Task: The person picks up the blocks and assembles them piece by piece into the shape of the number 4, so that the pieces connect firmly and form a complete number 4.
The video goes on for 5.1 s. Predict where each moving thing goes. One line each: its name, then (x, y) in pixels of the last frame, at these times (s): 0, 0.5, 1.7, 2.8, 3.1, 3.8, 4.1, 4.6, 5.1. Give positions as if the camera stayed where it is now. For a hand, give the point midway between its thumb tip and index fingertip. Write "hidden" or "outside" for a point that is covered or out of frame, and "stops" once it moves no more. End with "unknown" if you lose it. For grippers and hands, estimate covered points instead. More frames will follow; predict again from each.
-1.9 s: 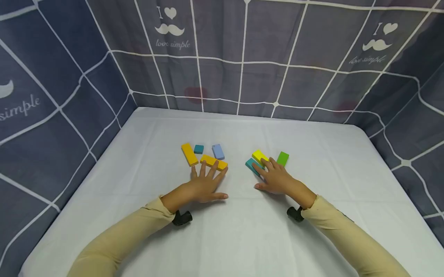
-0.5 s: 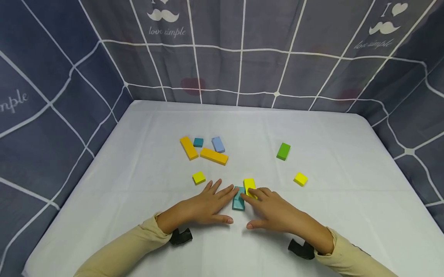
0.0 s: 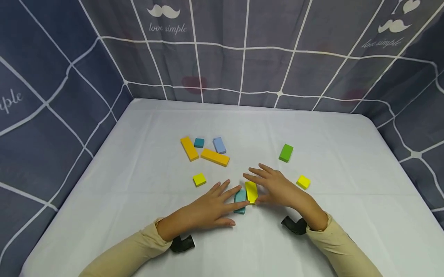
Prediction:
teal rectangular block: (240, 202) (240, 202) (244, 202) (243, 207) (244, 213) stops
yellow rectangular block: (252, 192) (252, 190) (243, 181) (241, 185) (242, 190) stops
small yellow square block: (303, 182) (303, 182) (303, 182) (303, 182) (303, 182) (303, 182) (303, 181) (302, 180) (282, 179)
left hand: (241, 216) (239, 215) (241, 217) (241, 220) (242, 225) stops
right hand: (248, 192) (248, 191) (241, 182) (241, 186) (244, 186) (252, 181) (278, 171) (303, 177) (281, 178)

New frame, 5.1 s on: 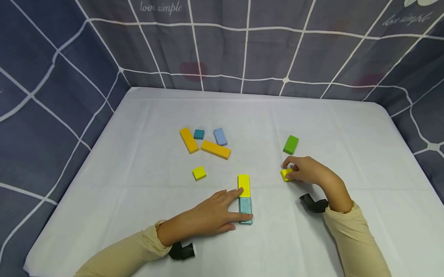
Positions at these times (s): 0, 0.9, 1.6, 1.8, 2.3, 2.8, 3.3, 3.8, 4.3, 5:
small yellow square block: (287, 175) (268, 168) (251, 165) (248, 166) (244, 169) (244, 171) stops
right hand: (285, 174) (269, 170) (252, 167) (248, 168) (245, 170) (244, 172) (244, 172) (244, 173) (245, 174) (248, 173)

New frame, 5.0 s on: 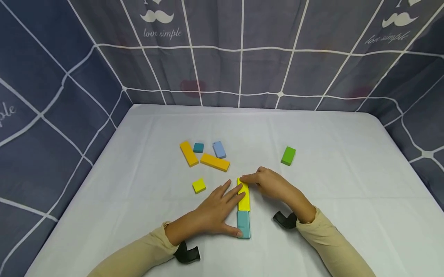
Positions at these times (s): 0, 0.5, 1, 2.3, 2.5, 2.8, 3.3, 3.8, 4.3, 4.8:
green rectangular block: (288, 155) (288, 155) (288, 155) (288, 158) (287, 161) (281, 168) (269, 176) (268, 179) (261, 182) (257, 186)
right hand: (247, 183) (246, 184) (246, 184) (289, 162) (286, 165) (278, 171) (264, 180) (267, 182) (260, 186) (255, 190)

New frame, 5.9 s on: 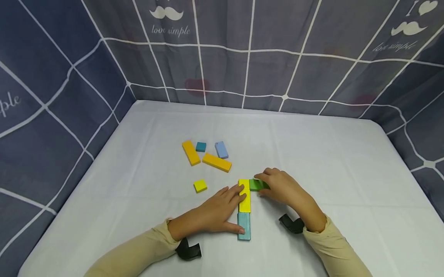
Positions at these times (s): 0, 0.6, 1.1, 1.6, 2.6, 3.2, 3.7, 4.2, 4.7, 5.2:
long orange block: (217, 162) (217, 162) (217, 162) (217, 162) (219, 159) (227, 160) (238, 163) (241, 163) stops
left hand: (245, 216) (244, 214) (244, 213) (244, 213) (235, 185) (229, 174) (237, 174) (240, 172) stops
right hand: (256, 188) (249, 201) (248, 206) stops

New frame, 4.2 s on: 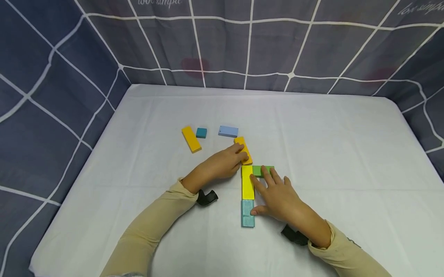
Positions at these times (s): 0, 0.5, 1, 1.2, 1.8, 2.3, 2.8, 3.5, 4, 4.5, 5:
light blue rectangular block: (228, 132) (228, 132) (228, 132) (228, 132) (228, 132) (228, 132) (228, 132) (228, 132) (228, 133) (227, 142) (226, 160)
left hand: (243, 161) (243, 162) (244, 164) (244, 164) (245, 164) (245, 164) (245, 164) (239, 148) (231, 146) (229, 158) (228, 172)

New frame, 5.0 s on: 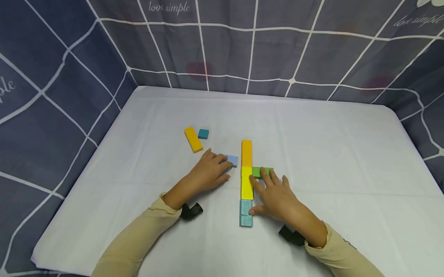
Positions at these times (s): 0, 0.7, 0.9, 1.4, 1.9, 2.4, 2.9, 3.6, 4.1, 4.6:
light blue rectangular block: (228, 160) (229, 171) stops
small yellow square block: (202, 172) (202, 172) (202, 172) (202, 172) (202, 172) (201, 172) (200, 172) (207, 169) (210, 168) (213, 168)
left hand: (229, 172) (231, 183) (231, 183) (233, 182) (232, 182) (219, 170) (203, 175) (209, 170) (211, 168) (213, 170)

